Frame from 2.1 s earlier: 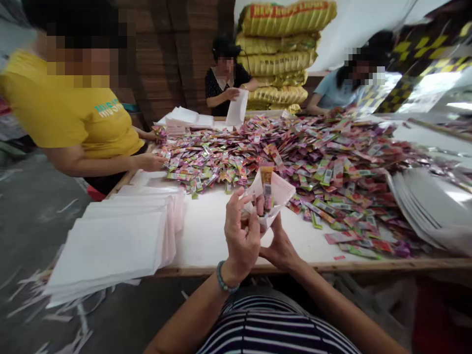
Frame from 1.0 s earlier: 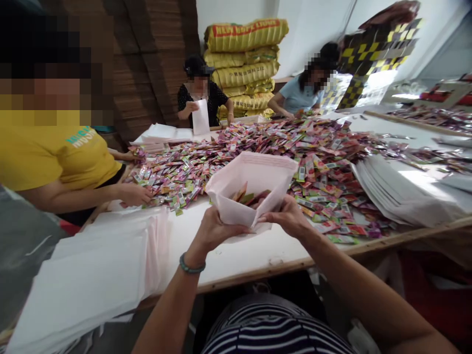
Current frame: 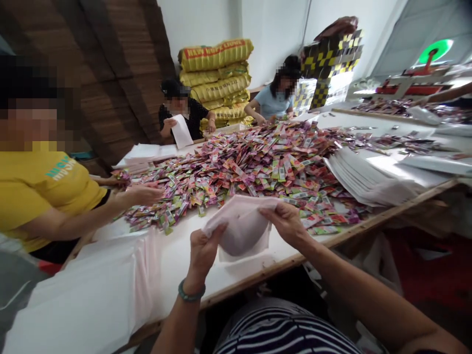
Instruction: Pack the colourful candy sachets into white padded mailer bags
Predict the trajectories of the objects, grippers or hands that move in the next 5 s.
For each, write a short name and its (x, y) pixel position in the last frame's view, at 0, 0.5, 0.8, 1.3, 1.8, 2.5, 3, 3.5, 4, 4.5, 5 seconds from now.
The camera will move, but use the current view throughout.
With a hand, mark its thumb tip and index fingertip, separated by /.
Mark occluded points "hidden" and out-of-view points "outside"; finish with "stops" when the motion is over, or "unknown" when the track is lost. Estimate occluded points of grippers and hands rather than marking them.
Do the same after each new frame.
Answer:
white padded mailer bag: (243, 229) (261, 284) (268, 287) (271, 285) (260, 272) (263, 280) (263, 280) (264, 280) (259, 277) (253, 276) (346, 108)
left hand: (227, 225)/(228, 226) (237, 234)/(236, 232) (245, 237)/(242, 230) (249, 236)/(246, 229) (238, 232)/(235, 229) (234, 245)/(228, 244) (221, 259)/(229, 251) (227, 267)/(231, 250) (230, 259)/(226, 250) (234, 245)/(224, 235) unknown
right hand: (259, 209)/(255, 209) (263, 225)/(263, 221) (238, 224)/(233, 224) (256, 210)/(252, 213) unknown

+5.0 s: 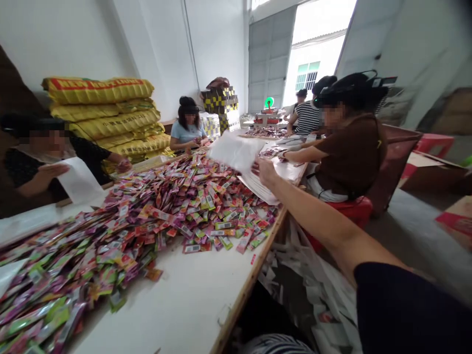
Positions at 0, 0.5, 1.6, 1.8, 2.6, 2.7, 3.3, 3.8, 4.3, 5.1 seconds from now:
bunch of colourful candy sachets: hidden hidden hidden (186, 327) (208, 352) (208, 352) (208, 352) (203, 342) outside (209, 353)
right hand: (237, 165)/(238, 170) (199, 243)/(199, 243) (184, 276)/(180, 278) (187, 265)/(187, 269) (170, 305)/(169, 299) (166, 308)/(167, 298) (179, 291)/(176, 291) (188, 299)/(186, 300) (202, 347)/(197, 353) (170, 274)/(166, 271)

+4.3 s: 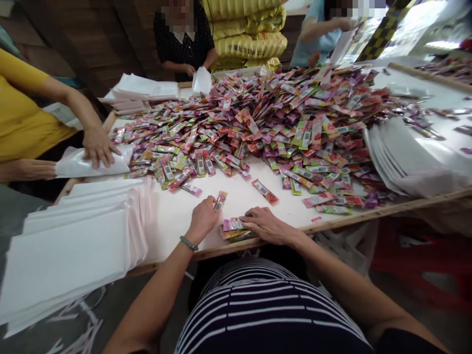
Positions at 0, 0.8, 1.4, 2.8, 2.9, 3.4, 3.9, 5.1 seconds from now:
bunch of colourful candy sachets: (237, 229) (243, 228) (243, 228) (245, 223) (247, 223) (244, 219) (237, 217) (231, 211)
left hand: (216, 210)/(215, 203) (189, 189)/(185, 190) (213, 204)/(213, 202) (242, 228)/(239, 207) (244, 230)/(241, 206) (240, 223)/(240, 201) (146, 224)/(137, 217) (133, 234)/(127, 220)
right hand: (246, 222)/(239, 222) (236, 168)/(233, 164) (237, 177)/(236, 176) (249, 227)/(236, 213) (249, 234)/(236, 212) (247, 232)/(236, 203) (248, 226)/(229, 216) (242, 222)/(224, 207)

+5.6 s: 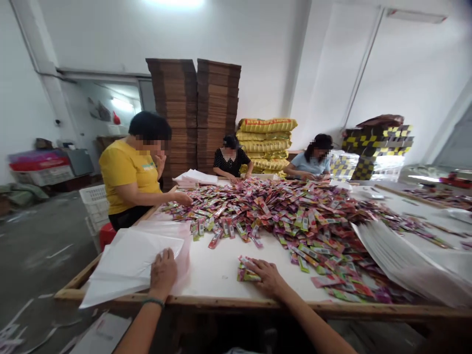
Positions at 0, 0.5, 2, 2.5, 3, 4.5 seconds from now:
white padded mailer bag: (139, 256) (141, 254) (209, 246) (217, 244) (227, 244) (236, 233)
left hand: (169, 260)/(172, 249) (169, 239)/(169, 233) (224, 279)/(229, 265) (237, 281)/(241, 258) (252, 279)/(256, 253) (230, 244)/(236, 225)

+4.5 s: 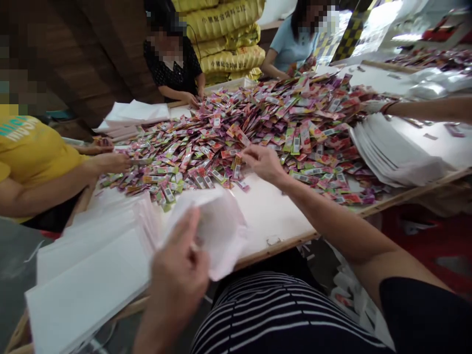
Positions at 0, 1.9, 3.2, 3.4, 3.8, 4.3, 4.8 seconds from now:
white padded mailer bag: (205, 231) (195, 231) (195, 236) (193, 234) stops
left hand: (201, 250)/(202, 211) (220, 246)/(221, 225) (216, 251)/(218, 229) (216, 250)/(219, 229) (219, 247)/(220, 228) stops
right hand: (240, 155)/(240, 159) (253, 188)/(249, 183) (220, 181)/(219, 174) (241, 184)/(237, 184) (266, 192)/(259, 181) (268, 193)/(265, 190) (274, 194)/(269, 192)

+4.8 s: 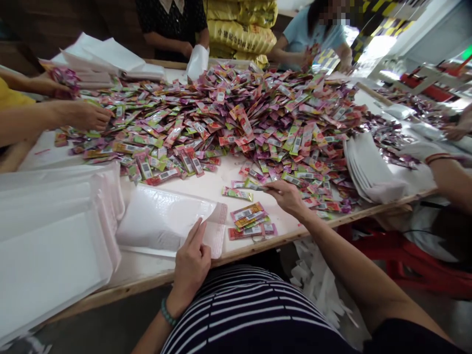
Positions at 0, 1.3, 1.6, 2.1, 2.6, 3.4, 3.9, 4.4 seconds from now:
white padded mailer bag: (171, 222) (169, 224) (168, 226) (176, 222) (177, 218) (173, 219) (173, 227) (215, 167)
bunch of colourful candy sachets: (251, 221) (251, 221) (251, 221) (250, 222) (265, 195) (226, 222) (222, 229) (178, 181)
left hand: (200, 244)/(206, 221) (199, 244)/(205, 222) (199, 244)/(205, 222) (200, 244)/(203, 219) (206, 231)/(206, 204) (210, 237)/(208, 205) (223, 232)/(219, 196) (217, 205)/(191, 148)
right hand: (265, 192)/(259, 189) (246, 163)/(247, 166) (248, 176)/(247, 174) (250, 241)/(239, 208) (251, 204)/(246, 193) (239, 222)/(227, 207) (226, 224)/(218, 215) (234, 232)/(262, 129)

